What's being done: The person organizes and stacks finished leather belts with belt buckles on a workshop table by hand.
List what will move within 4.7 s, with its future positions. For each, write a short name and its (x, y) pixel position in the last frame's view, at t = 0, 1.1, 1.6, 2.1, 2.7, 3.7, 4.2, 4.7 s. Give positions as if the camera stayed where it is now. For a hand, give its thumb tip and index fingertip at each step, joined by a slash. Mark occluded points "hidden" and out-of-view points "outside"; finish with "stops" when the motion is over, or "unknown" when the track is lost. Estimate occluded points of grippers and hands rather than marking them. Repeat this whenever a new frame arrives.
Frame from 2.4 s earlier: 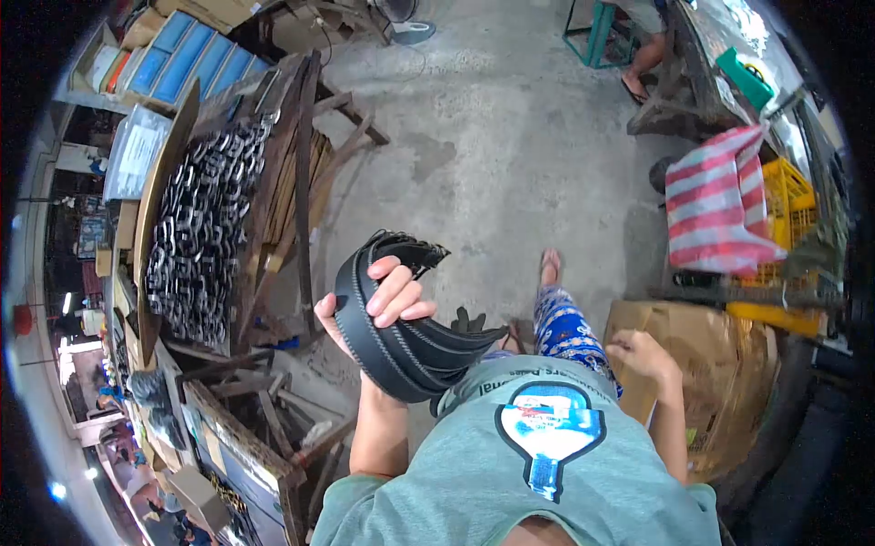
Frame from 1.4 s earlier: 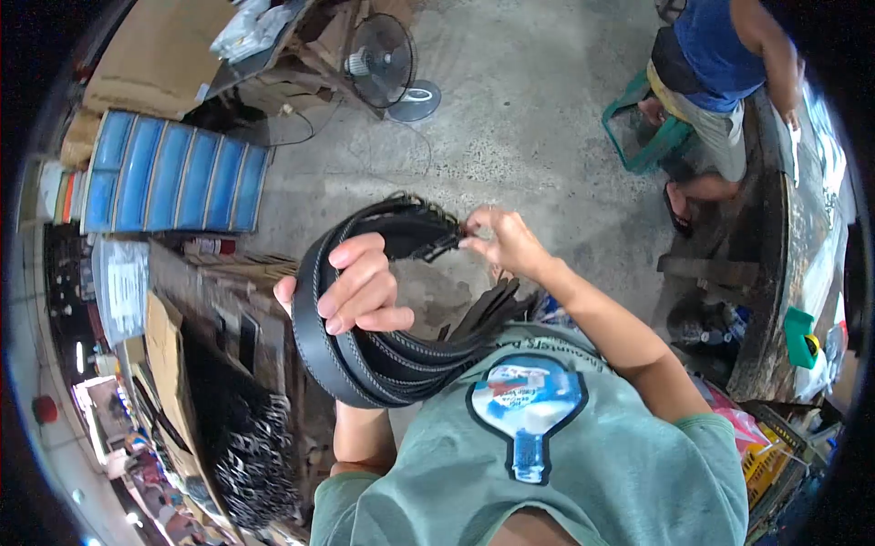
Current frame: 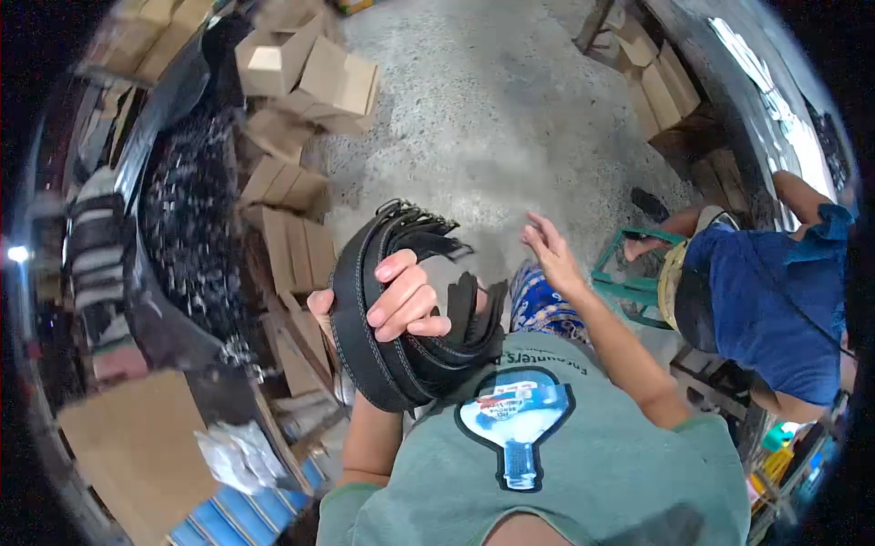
bundle of black leather belts with buckles: (372, 334) outside outside outside hidden hidden hidden hidden
left hand: (319, 298)/(370, 278) outside outside outside unknown
right hand: (527, 236)/(525, 224) outside outside unknown

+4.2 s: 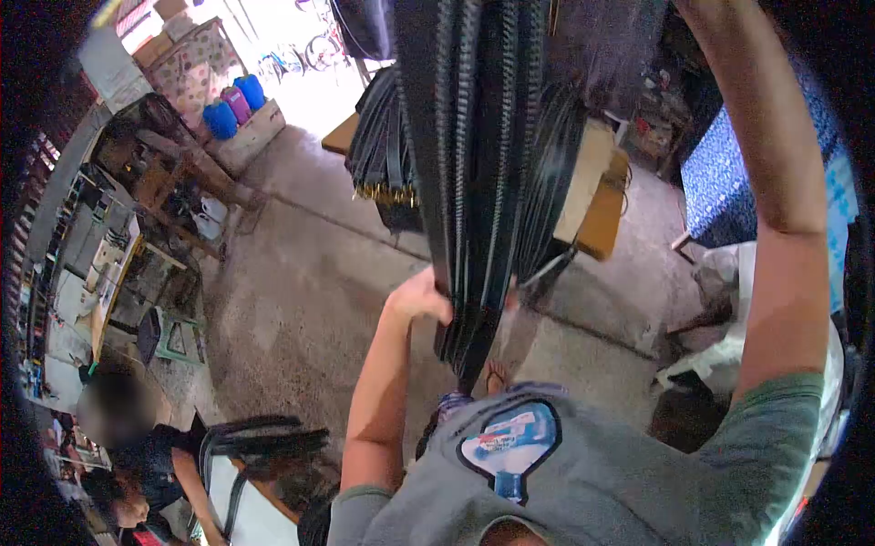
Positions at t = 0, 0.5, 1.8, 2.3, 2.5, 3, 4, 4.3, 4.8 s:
bundle of black leather belts with buckles: (521, 171) (451, 85) (489, 163) (500, 174) (505, 172) (505, 155) (501, 158) (492, 171) (492, 171)

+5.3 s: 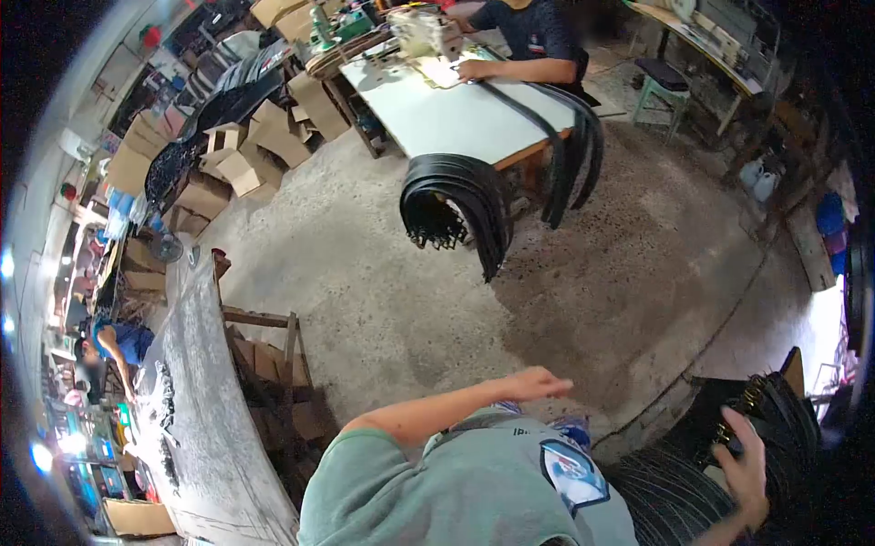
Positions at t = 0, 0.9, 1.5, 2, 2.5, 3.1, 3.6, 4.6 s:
bundle of black leather belts with buckles: (458, 184) (450, 213) (454, 225) (457, 229) stops
left hand: (569, 391)/(560, 397) (386, 207)/(433, 214) (389, 203)/(422, 197) (394, 202)/(417, 198) (396, 207)/(419, 202) (396, 207)/(418, 202) (395, 213)/(422, 206) (394, 209)/(427, 207)
right hand: (721, 457)/(729, 415) (408, 157)/(433, 153) (405, 156)/(420, 173) (413, 170)/(425, 183) (413, 168)/(427, 179) (413, 167)/(423, 178) (414, 168)/(425, 178) (416, 173)/(429, 184)

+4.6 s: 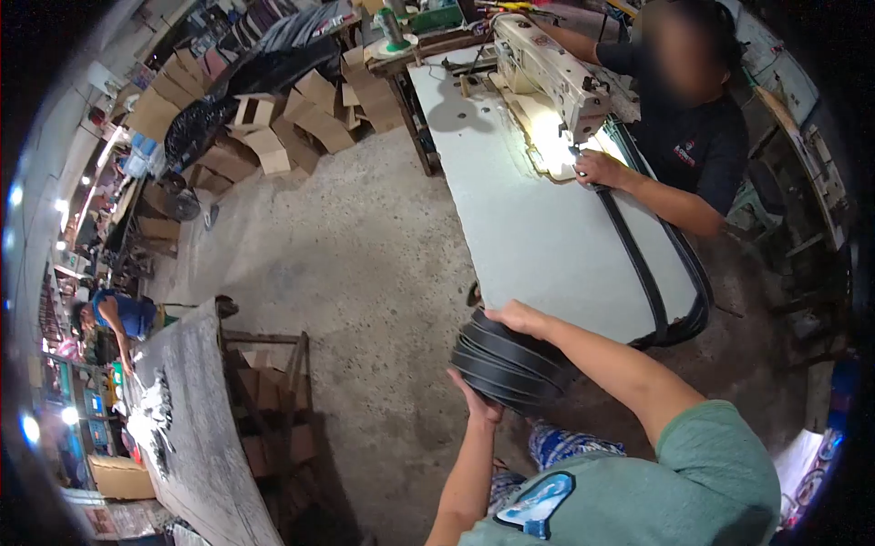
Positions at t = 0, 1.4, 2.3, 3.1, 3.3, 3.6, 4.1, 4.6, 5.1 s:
bundle of black leather belts with buckles: (509, 362) (450, 456) outside (247, 396) (228, 343) (236, 291) (214, 205) (214, 154) (198, 166)
left hand: (446, 371)/(484, 357) (396, 502)/(451, 437) (296, 537)/(350, 511) (236, 425)/(268, 382) (226, 384)/(257, 340) (215, 334)/(250, 292) (200, 217)/(234, 199) (191, 160)/(224, 148) (177, 175)/(199, 151)
right hand: (484, 313)/(494, 320) (477, 456)/(493, 467) outside/(339, 544) (237, 412)/(223, 362) (239, 389)/(214, 343) (213, 297)/(217, 262) (218, 159)/(216, 169) (219, 129)/(233, 126) (208, 150)/(214, 158)

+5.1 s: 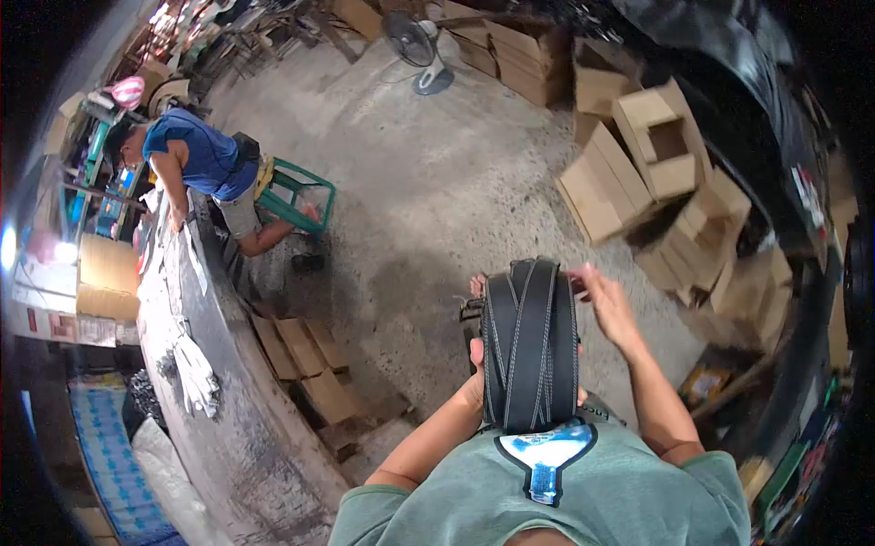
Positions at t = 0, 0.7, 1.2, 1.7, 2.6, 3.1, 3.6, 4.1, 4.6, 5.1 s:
bundle of black leather belts with buckles: (529, 348) (397, 85) (323, 33) (280, 28) (237, 43) (221, 53) (205, 66) (193, 67) stops
left hand: (457, 351)/(577, 345) (364, 85)/(412, 79) (300, 40)/(333, 26) (262, 40)/(286, 27) (231, 48)/(246, 39) (214, 58)/(226, 50) unknown
right hand: (584, 269)/(567, 276) (430, 55)/(415, 90) (312, 37)/(299, 57) (274, 28)/(266, 46) (243, 32)/(232, 45) (225, 46)/(218, 55) (208, 62)/(203, 67) (197, 62)/(191, 69) stops

